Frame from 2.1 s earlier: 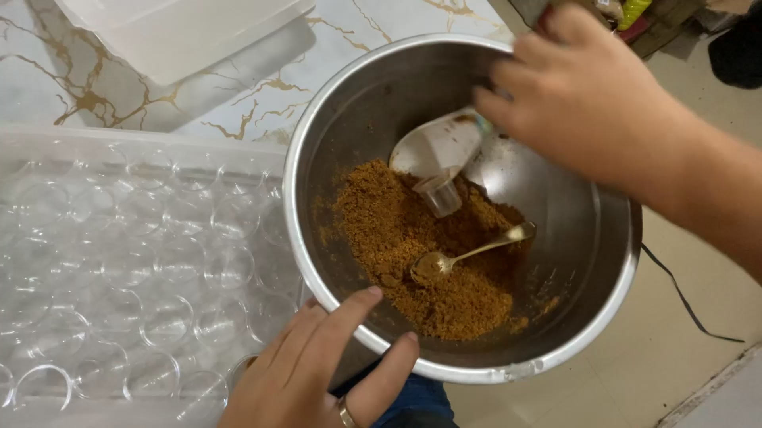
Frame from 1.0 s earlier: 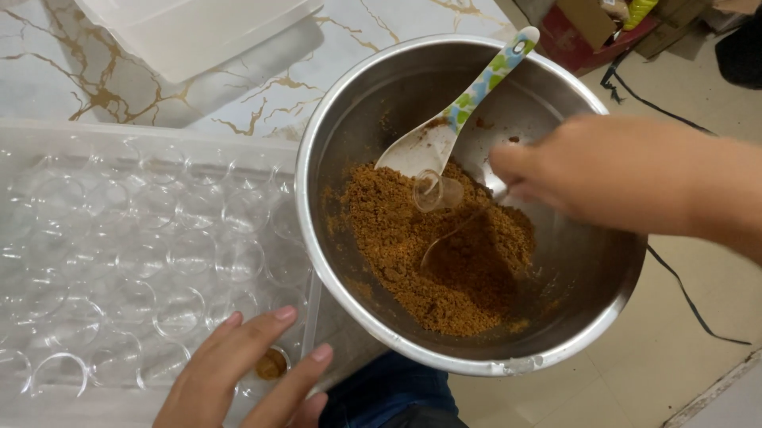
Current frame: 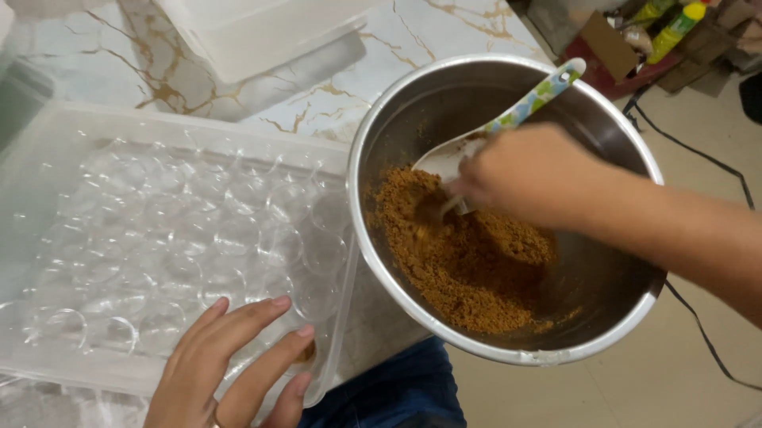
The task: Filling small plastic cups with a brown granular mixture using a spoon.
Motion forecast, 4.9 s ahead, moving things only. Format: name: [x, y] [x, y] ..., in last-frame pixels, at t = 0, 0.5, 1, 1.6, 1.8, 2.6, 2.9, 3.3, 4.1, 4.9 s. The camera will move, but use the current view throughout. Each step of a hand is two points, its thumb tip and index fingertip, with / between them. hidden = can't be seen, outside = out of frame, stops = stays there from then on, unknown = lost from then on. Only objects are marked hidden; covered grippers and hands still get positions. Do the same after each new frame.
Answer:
small gold spoon: [450, 203] [469, 200] [487, 204] [437, 190] [442, 185] [468, 205] [464, 203] [455, 206] [450, 211] [205, 371]
left hand: [300, 366]/[305, 336] [261, 364]/[260, 330] [253, 322]/[257, 285] [293, 319]/[298, 284] [299, 319]/[304, 284] [276, 305]/[294, 280] [287, 327]/[298, 282] [309, 325]/[308, 280] [275, 294]/[263, 286] [232, 239]/[307, 262]
right hand: [455, 191]/[487, 185] [480, 185]/[499, 189] [515, 183]/[538, 195] [463, 188]/[487, 172] [454, 179]/[477, 176] [494, 185]/[516, 192] [501, 181]/[514, 185] [499, 179]/[509, 181] [505, 176]/[520, 189] [378, 245]/[441, 237]

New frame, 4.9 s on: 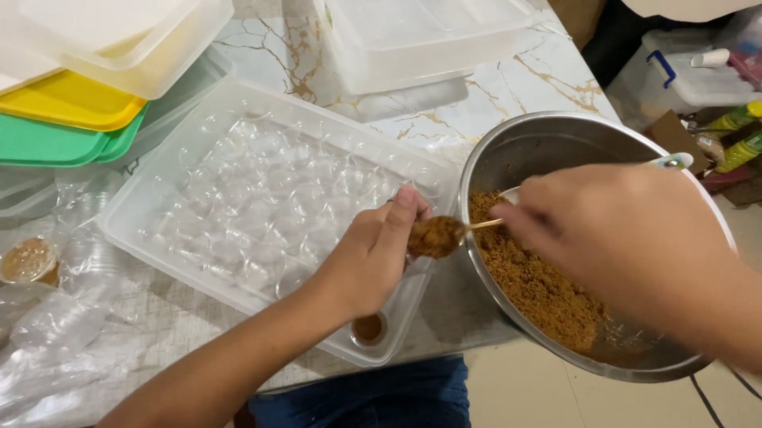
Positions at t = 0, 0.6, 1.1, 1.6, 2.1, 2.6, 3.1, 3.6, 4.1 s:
small gold spoon: [474, 226] [587, 201] [561, 280] stops
crumb-smeared clear plastic cup: [540, 221] [540, 221] [542, 231] [494, 228] [478, 264] [470, 237] [464, 234] [458, 239] [468, 224]
small clear plastic cup: [411, 232] [399, 218] [422, 237] [447, 256] [463, 278] [455, 248] [450, 244] [445, 248] [436, 239]
left hand: [404, 190]/[426, 231] [385, 213]/[407, 195] [426, 262]/[435, 216] [436, 291]/[450, 233] [457, 316]/[468, 276] [451, 288]/[445, 221] [440, 276]/[446, 229] [435, 278]/[439, 233] [429, 272]/[424, 209]
right hand: [505, 220]/[556, 224] [631, 213]/[654, 237] [556, 229]/[549, 192] [531, 251]/[533, 236] [519, 280]/[466, 240] [512, 238]/[464, 204] [498, 244]/[460, 206] [492, 253]/[452, 210] [513, 232]/[466, 197]

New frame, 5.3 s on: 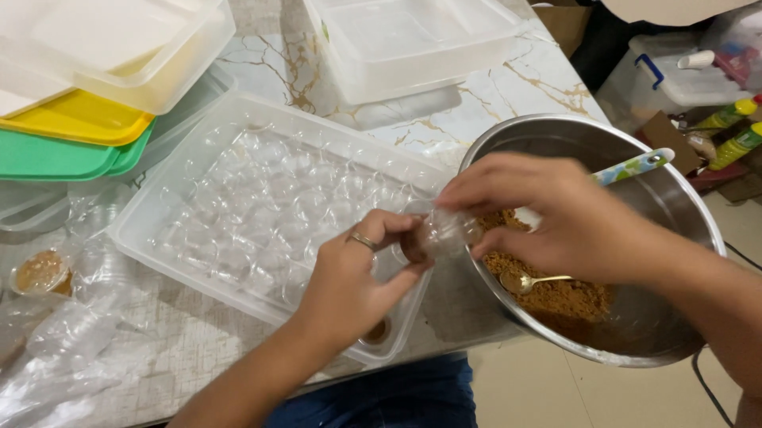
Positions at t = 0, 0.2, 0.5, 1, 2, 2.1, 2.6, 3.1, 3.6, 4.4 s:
small gold spoon: [545, 279] [545, 279] [545, 279] [545, 279] [545, 279] [545, 279] [545, 279] [543, 263] [602, 248] [572, 238]
crumb-smeared clear plastic cup: [450, 231] [502, 174] [515, 181] [519, 203] [512, 213] [508, 213] [502, 209] stops
small clear plastic cup: [425, 240] [400, 229] [396, 234] [408, 270] [390, 283] stops
left hand: [426, 266]/[410, 225] [408, 253]/[393, 182] [408, 262]/[401, 221] [398, 296]/[400, 278] [375, 288]/[383, 287] [372, 292]/[381, 290] [379, 290]/[396, 277] [396, 281]/[412, 263] [394, 286]/[410, 266] [388, 265]/[402, 253]
right hand: [488, 240]/[441, 207] [528, 202]/[498, 142] [524, 204]/[528, 152] [532, 215]/[526, 179] [520, 228]/[518, 191] [517, 227]/[514, 192] [554, 217]/[557, 211] [595, 251]/[588, 248] [657, 234]/[639, 229] [603, 244]/[599, 243]

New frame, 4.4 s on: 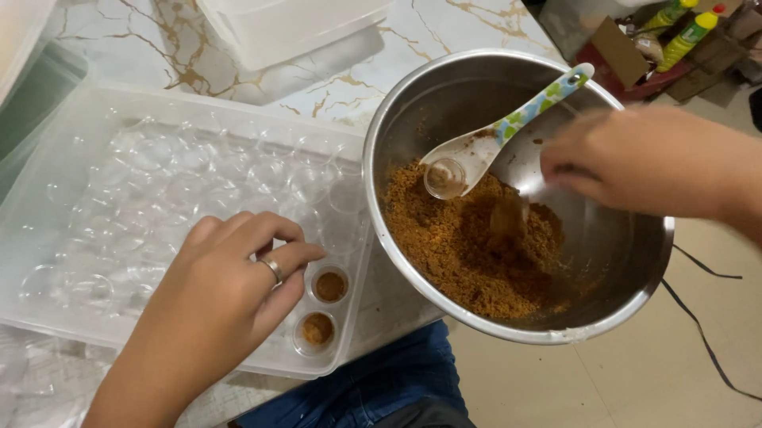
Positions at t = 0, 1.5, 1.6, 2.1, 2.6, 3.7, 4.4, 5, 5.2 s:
small gold spoon: [522, 202] [513, 193] [533, 184] [530, 198] [525, 193] [588, 111] [513, 159] [460, 194] [468, 206]
crumb-smeared clear plastic cup: [444, 178] [444, 178] [444, 178] [444, 178] [444, 178] [444, 178] [444, 178] [444, 178] [412, 203]
small clear plastic cup: [337, 238] [337, 238] [337, 238] [337, 238] [330, 231] [416, 142] [460, 154] [384, 136] [388, 144]
left hand: [300, 280]/[315, 262] [295, 260]/[308, 243] [294, 260]/[307, 241] [300, 221]/[315, 213] [310, 227]/[306, 225] [385, 135]/[350, 150] [451, 141]/[409, 164] [366, 124]/[319, 163] [367, 134]/[316, 172]
right hand: [557, 202]/[554, 199] [521, 189]/[513, 184] [541, 178]/[536, 172] [547, 196]/[547, 191] [552, 188]/[546, 176] [652, 112]/[643, 109] [595, 207]/[586, 141] [482, 172]/[445, 157] [456, 187]/[399, 200]

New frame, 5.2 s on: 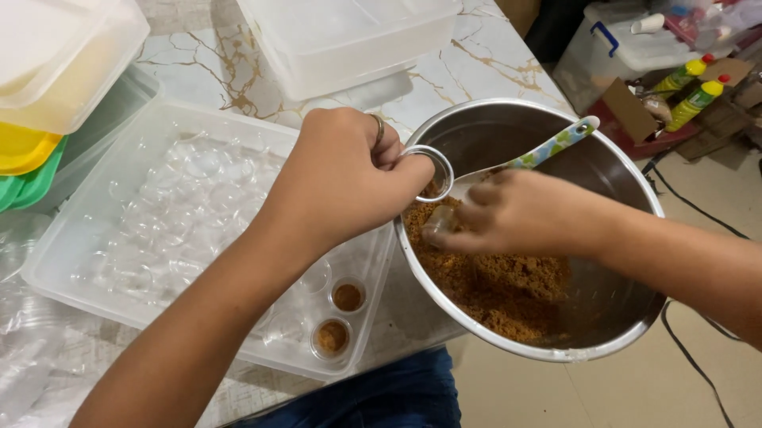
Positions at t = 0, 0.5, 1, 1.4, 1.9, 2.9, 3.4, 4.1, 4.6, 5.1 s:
small gold spoon: [486, 233] [507, 268] [527, 245] [528, 222] [514, 253] [538, 269] [621, 199] [497, 246] [492, 236] [493, 239]
crumb-smeared clear plastic cup: [439, 225] [489, 199] [475, 186] [454, 165] [435, 175] [451, 174] [507, 133] [506, 252] [498, 253] [499, 254]
small clear plastic cup: [425, 174] [448, 192] [460, 181] [439, 174] [425, 179] [442, 192] [374, 170] [330, 233] [359, 250] [356, 253]
left hand: [411, 165]/[368, 192] [435, 181]/[393, 200] [468, 140]/[438, 184] [389, 94]/[442, 101] [359, 89]/[412, 99] [477, 201]/[447, 128] [364, 152]/[386, 103] [331, 255]/[363, 193] [342, 278]/[371, 249] [338, 274]/[358, 253]
right hand: [476, 215]/[426, 223] [543, 222]/[518, 214] [498, 213]/[497, 196] [481, 193]/[468, 181] [465, 201]/[445, 195] [482, 211]/[469, 205] [552, 145]/[540, 147] [507, 258]/[513, 240] [504, 244]/[514, 222] [508, 241]/[513, 222]

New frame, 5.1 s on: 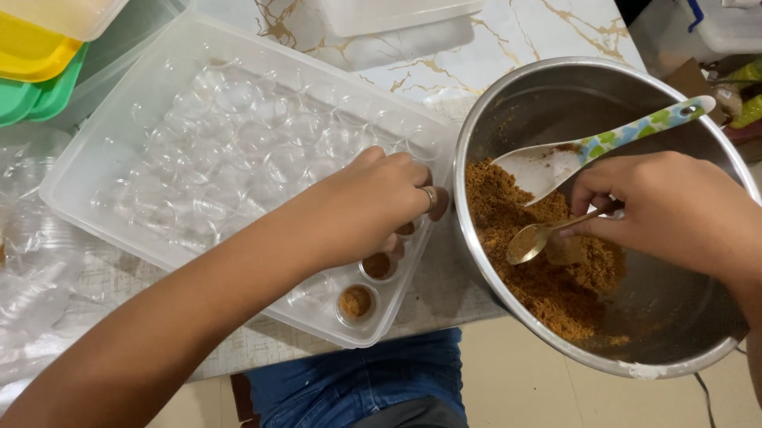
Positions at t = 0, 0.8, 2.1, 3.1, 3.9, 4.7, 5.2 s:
small gold spoon: [560, 226] [561, 202] [573, 229] [618, 208] [609, 216] [590, 225] [624, 219]
crumb-smeared clear plastic cup: [566, 244] [564, 200] stops
left hand: [386, 241]/[411, 222] [399, 224]/[401, 203] [398, 243]/[407, 218] [397, 248]/[403, 217] [397, 245]/[401, 215] [395, 242]/[401, 218] [392, 236]/[396, 210]
right hand: [579, 231]/[586, 211] [604, 215]/[594, 191] [592, 223]/[584, 222] [649, 198]/[641, 198] [644, 202]/[630, 206] [606, 219]/[593, 215] [658, 204]/[650, 203]

